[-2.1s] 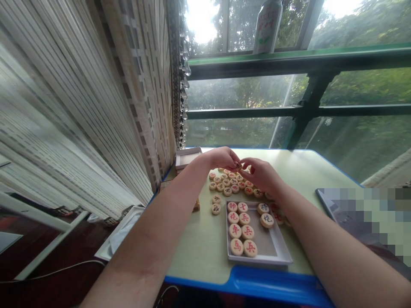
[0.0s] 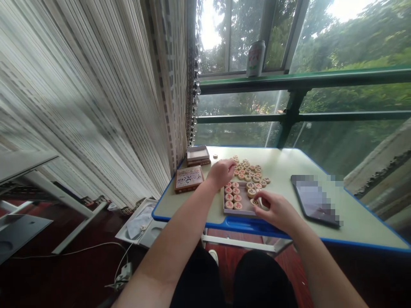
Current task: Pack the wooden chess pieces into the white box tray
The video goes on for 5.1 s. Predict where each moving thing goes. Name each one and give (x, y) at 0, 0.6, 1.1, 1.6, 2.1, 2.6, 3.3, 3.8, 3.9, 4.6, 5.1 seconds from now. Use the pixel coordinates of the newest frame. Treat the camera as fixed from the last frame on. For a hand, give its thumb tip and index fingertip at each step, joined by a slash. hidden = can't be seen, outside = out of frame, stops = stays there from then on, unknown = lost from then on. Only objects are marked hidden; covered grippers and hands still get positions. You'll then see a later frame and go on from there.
left hand: (234, 167)/(237, 167) (225, 178)/(228, 177) (223, 179)/(227, 180) (223, 179)/(227, 180) (224, 180)/(228, 180) (224, 180)/(228, 181) (220, 178)/(225, 181) (221, 178)/(225, 181) (221, 178)/(225, 180) (227, 160)/(232, 156) (228, 169)/(237, 166)
right hand: (256, 208)/(256, 205) (256, 208)/(259, 204) (256, 207)/(255, 206) (258, 207)/(253, 205) (257, 207)/(253, 205) (256, 206)/(252, 204) (260, 201)/(255, 200) (260, 201)/(256, 200) (260, 200)/(256, 199) (248, 168)/(246, 170) (245, 170)/(242, 171)

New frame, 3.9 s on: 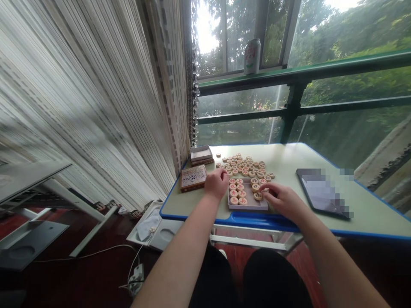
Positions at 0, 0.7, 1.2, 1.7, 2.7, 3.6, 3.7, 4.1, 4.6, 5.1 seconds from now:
left hand: (224, 174)/(228, 176) (229, 156)/(234, 152) (231, 165)/(240, 162) (238, 165)/(242, 165) (241, 165)/(240, 166) (241, 162)/(238, 164) (240, 163)/(237, 164) (243, 163)/(238, 164) (241, 162)/(241, 159) (243, 158)/(244, 156)
right hand: (264, 192)/(260, 193) (251, 163)/(249, 165) (248, 165)/(246, 166) (253, 162)/(250, 163) (255, 171)/(253, 171) (257, 171)/(252, 170) (258, 171)/(252, 171) (257, 172)/(250, 171) (254, 173)/(252, 172) (250, 166)/(250, 164)

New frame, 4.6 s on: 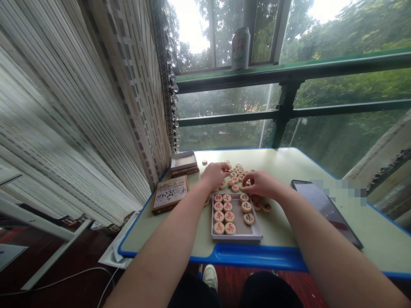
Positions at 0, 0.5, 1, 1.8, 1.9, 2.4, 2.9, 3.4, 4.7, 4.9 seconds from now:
round wooden chess piece with black character: (228, 172) (232, 172) (238, 173) (260, 214) (261, 219) (257, 221) (254, 226) (259, 230) (250, 228) (250, 231)
left hand: (229, 174)/(230, 170) (231, 170)/(232, 167) (238, 171)/(237, 173) (224, 160)/(227, 164) (225, 161)/(228, 166) (202, 191)/(207, 195) (208, 194)/(212, 198) (217, 200)/(215, 195) (185, 187)/(190, 193) (186, 187)/(192, 193)
right hand: (244, 189)/(243, 186) (239, 181)/(240, 177) (240, 178)/(240, 173) (257, 219)/(253, 210) (257, 223)/(254, 215) (256, 226)/(252, 215) (256, 229)/(248, 222) (260, 230)/(254, 223) (248, 234)/(249, 222) (246, 236)/(247, 223)

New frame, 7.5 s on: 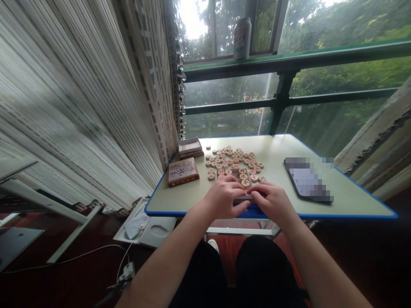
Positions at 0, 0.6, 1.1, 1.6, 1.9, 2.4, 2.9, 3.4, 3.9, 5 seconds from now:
round wooden chess piece with black character: hidden hidden hidden hidden hidden hidden hidden (222, 157) (228, 149) (227, 150)
left hand: (249, 204)/(249, 199) (245, 197)/(244, 186) (212, 152)/(213, 150) (214, 155)/(219, 155) (213, 157)/(220, 156) (213, 162)/(224, 161) (214, 162)/(224, 161) (213, 160)/(223, 159) (228, 152)/(228, 148) (227, 154)/(228, 147)
right hand: (253, 191)/(247, 194) (254, 190)/(250, 195) (241, 148)/(234, 151) (238, 151)/(234, 151) (236, 154)/(233, 156) (238, 156)/(234, 158) (237, 157)/(233, 158) (237, 157)/(234, 156) (230, 147)/(230, 144) (247, 147)/(242, 141)

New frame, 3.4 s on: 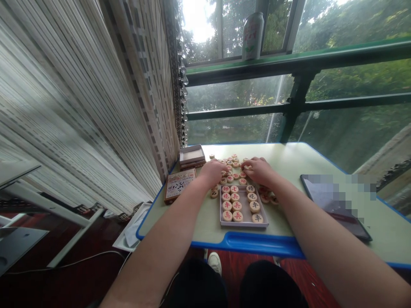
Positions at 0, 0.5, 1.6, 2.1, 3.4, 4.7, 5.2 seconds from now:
round wooden chess piece with black character: (228, 169) (235, 162) (234, 163) (236, 165) (264, 198) (262, 215) (260, 216)
left hand: (218, 173)/(229, 172) (235, 166)/(235, 160) (234, 168)/(235, 159) (238, 170)/(239, 161) (255, 196)/(252, 189) (269, 237)/(264, 227) (269, 237)/(263, 230)
right hand: (244, 170)/(241, 168) (238, 160)/(238, 156) (257, 160)/(251, 152) (237, 165)/(237, 165) (266, 206)/(262, 195) (268, 224)/(262, 216) (270, 224)/(262, 220)

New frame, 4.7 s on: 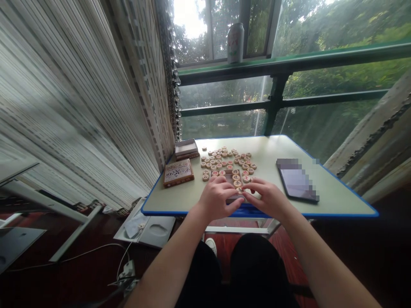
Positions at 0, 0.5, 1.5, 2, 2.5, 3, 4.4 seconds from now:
black smartphone: (297, 180) (297, 180) (297, 180) (297, 180) (297, 179) (290, 178) (280, 177)
left hand: (243, 201)/(241, 196) (243, 201)/(240, 198) (225, 166)/(227, 168) (225, 151)/(226, 156) (225, 150)/(226, 156) (221, 152)/(223, 156) (223, 157)/(225, 161)
right hand: (244, 194)/(240, 190) (245, 193)/(241, 192) (247, 180)/(244, 180) (260, 163)/(265, 159) (273, 164)/(283, 159) (274, 165)/(293, 164) (264, 167)/(277, 161)

